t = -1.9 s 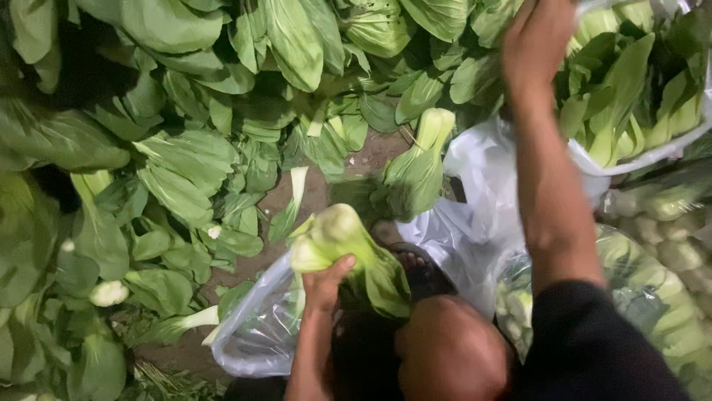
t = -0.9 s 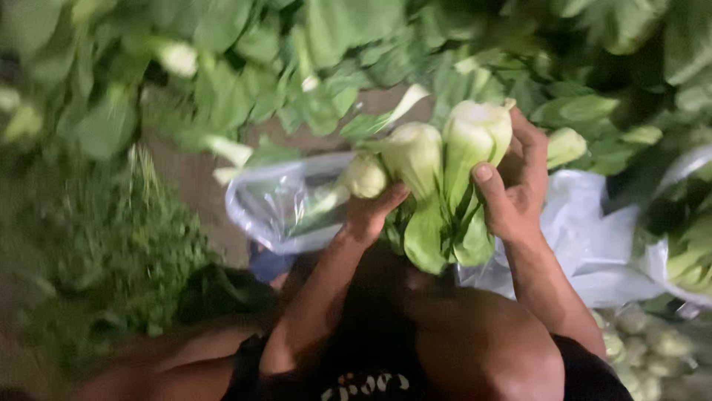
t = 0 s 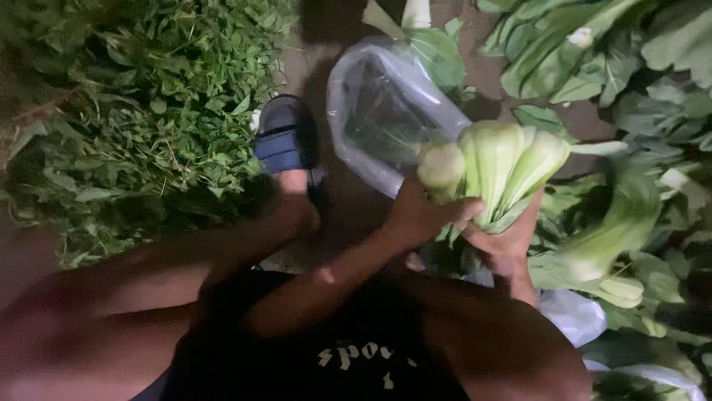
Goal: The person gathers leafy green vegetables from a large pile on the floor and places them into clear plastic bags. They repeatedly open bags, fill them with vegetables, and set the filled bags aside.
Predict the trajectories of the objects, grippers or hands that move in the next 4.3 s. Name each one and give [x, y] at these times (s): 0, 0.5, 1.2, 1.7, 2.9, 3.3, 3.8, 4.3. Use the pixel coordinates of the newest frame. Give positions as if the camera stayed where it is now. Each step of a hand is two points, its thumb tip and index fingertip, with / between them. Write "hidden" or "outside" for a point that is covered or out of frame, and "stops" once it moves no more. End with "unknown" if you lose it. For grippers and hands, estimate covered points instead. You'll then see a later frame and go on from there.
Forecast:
clear plastic bag with rolled rim: [389, 117] [389, 117] [389, 117] [389, 117] [428, 134] [418, 127] [430, 131] [430, 132]
bunch of bok choy: [489, 176] [461, 163] [439, 149] [410, 154] [392, 122] [382, 126] [422, 115] [432, 123]
left hand: [471, 195]/[458, 170] [416, 156]/[420, 157] [392, 142]/[402, 150] [408, 169]/[399, 154] [434, 37]/[438, 27] [391, 61]/[388, 36] [345, 150]/[335, 123] [336, 161]/[332, 137]
right hand: [456, 211]/[510, 165] [450, 209]/[478, 141] [433, 201]/[456, 122] [399, 208]/[440, 121] [415, 117]/[419, 68] [394, 114]/[391, 72] [356, 159]/[354, 141] [354, 149]/[358, 145]

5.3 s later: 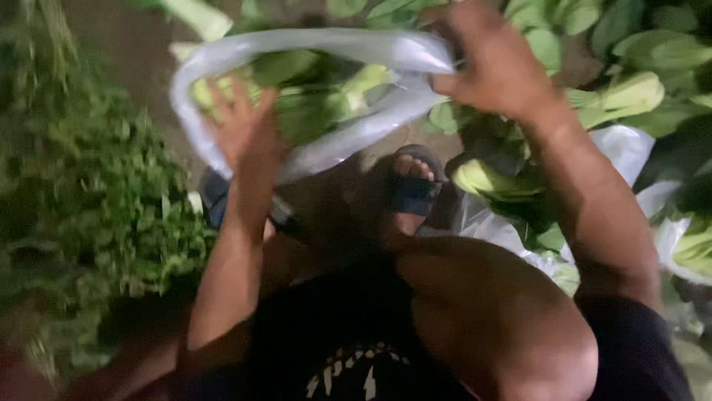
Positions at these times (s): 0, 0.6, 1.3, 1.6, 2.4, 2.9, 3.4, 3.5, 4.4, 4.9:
clear plastic bag with rolled rim: [317, 98] [292, 74] [292, 74] [292, 74] [292, 74] [292, 74] [344, 52] [330, 75] [358, 98] [369, 96]
bunch of bok choy: [273, 102] [312, 106] stops
bunch of bok choy: hidden [426, 156] [500, 159] [416, 117] [465, 106] [379, 105] [253, 50] [298, 62] [395, 108] [394, 97]
left hand: [266, 109]/[268, 77] [449, 178]/[447, 133] [491, 203]/[506, 136] [427, 163]/[420, 84] [460, 133]/[446, 71] [401, 153]/[373, 107] [283, 91]/[249, 9] [316, 94]/[301, 21] [400, 64]/[401, 52] [408, 120]/[419, 100]

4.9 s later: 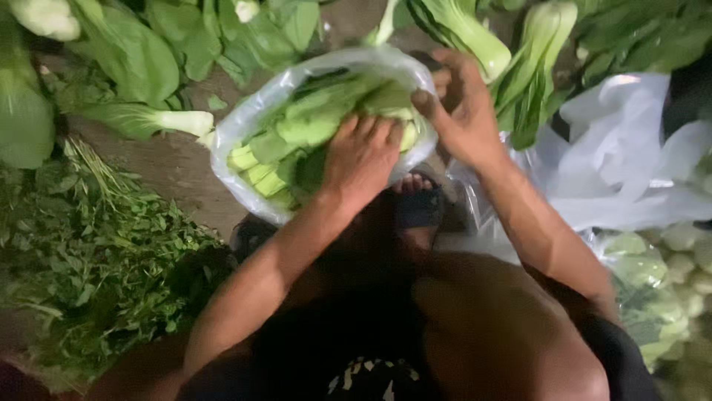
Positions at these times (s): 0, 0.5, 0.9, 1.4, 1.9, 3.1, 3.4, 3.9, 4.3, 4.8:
clear plastic bag with rolled rim: [323, 131] [329, 143] [339, 140] [331, 123] [338, 134] [342, 130] [349, 128] [352, 125] [357, 121] [324, 143]
bunch of bok choy: [362, 117] [352, 116] [362, 112] [374, 99] [372, 105] [391, 118] [396, 109] [395, 109] [366, 113] [366, 113]
left hand: [382, 133]/[387, 111] [390, 143]/[384, 116] [410, 131]/[402, 105] [372, 85]/[367, 69] [400, 127]/[396, 105] [369, 83]/[362, 75] [377, 68]/[373, 58] [421, 104]/[398, 71] [269, 173]/[256, 171] [252, 177]/[202, 163]
right hand: [415, 99]/[430, 69] [422, 145]/[419, 161] [430, 140]/[434, 148] [405, 49]/[403, 28] [422, 93]/[437, 59] [380, 70]/[381, 41] [386, 41]/[390, 37] [393, 41]/[397, 33] [422, 75]/[431, 59] [455, 68]/outside

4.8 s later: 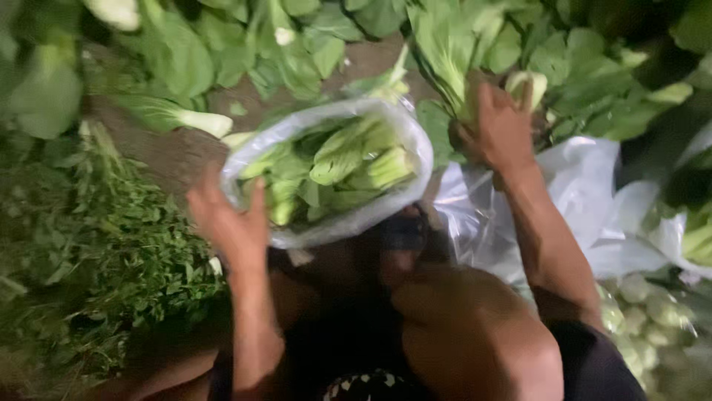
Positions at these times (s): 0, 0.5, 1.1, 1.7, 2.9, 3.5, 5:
clear plastic bag with rolled rim: [328, 169] [361, 160] stops
bunch of bok choy: [454, 61] [218, 133] [69, 76] outside [95, 131] [35, 127] [93, 102]
left hand: [264, 183]/[223, 163] [268, 163]/[239, 114] [76, 67]/[48, 31] outside [144, 156]/[77, 105] [50, 149]/outside [144, 155]/[85, 111]
right hand: [453, 120]/[480, 67] outside outside outside [89, 83]/[98, 76] outside [155, 29]/outside

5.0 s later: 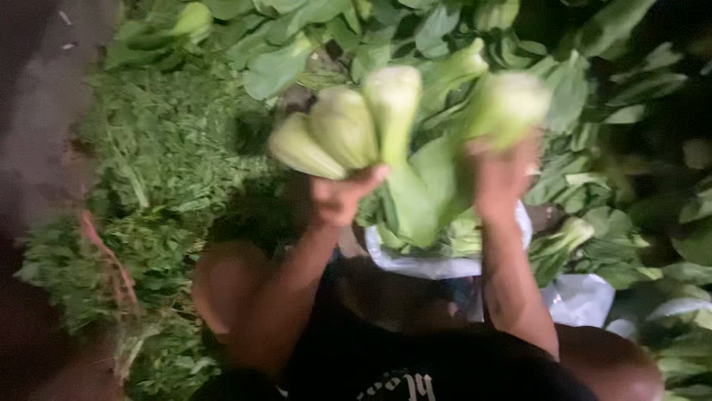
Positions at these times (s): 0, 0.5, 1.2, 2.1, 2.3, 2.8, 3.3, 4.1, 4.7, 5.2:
clear plastic bag with rolled rim: [445, 243] [445, 243] [439, 209] [410, 211] [406, 210] [409, 205] [412, 216] [421, 227] [436, 219] [436, 219]
bunch of bok choy: [356, 131] [509, 182] [439, 190] [401, 214] [403, 207] [411, 207] [393, 213] [385, 215] [417, 210] [417, 210]
bunch of bok choy: hidden hidden hidden hidden hidden hidden hidden hidden [534, 54] [413, 189]
left hand: [374, 184]/[373, 145] [508, 224]/[487, 188] [368, 203]/[361, 197] [389, 145]/[384, 139] [386, 155]/[383, 145] [357, 251]/[336, 232] [371, 265]/[357, 239] [379, 220]/[397, 201] [434, 222]/[431, 177] [429, 212]/[426, 158]
right hand: [469, 136]/[519, 99] [484, 263]/[577, 187] [442, 228]/[461, 166] [401, 185]/[388, 166] [395, 176]/[391, 164] [376, 246]/[363, 230] [433, 232]/[427, 240] [486, 243]/[490, 233] [520, 93]/[540, 75] [514, 98]/[542, 70]

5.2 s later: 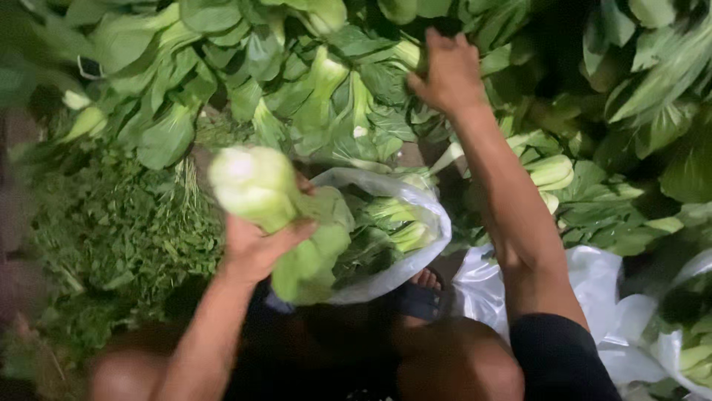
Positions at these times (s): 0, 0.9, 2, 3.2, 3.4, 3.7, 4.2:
bunch of bok choy: [278, 212] [317, 222] [235, 186] [243, 188] [331, 204] [350, 236] [308, 242]
left hand: [307, 231]/[285, 176] [341, 230]/[322, 195] [286, 189]/[248, 171] [271, 214]/[256, 188] [304, 230]/[309, 196] [369, 269]/[362, 248] [326, 276]/[305, 238]
right hand: [413, 77]/[428, 38] [339, 200]/[340, 162] [456, 148]/[522, 114] [379, 106]/[414, 51] [384, 205]/[442, 127] [392, 247]/[419, 172] [423, 216]/[436, 194]

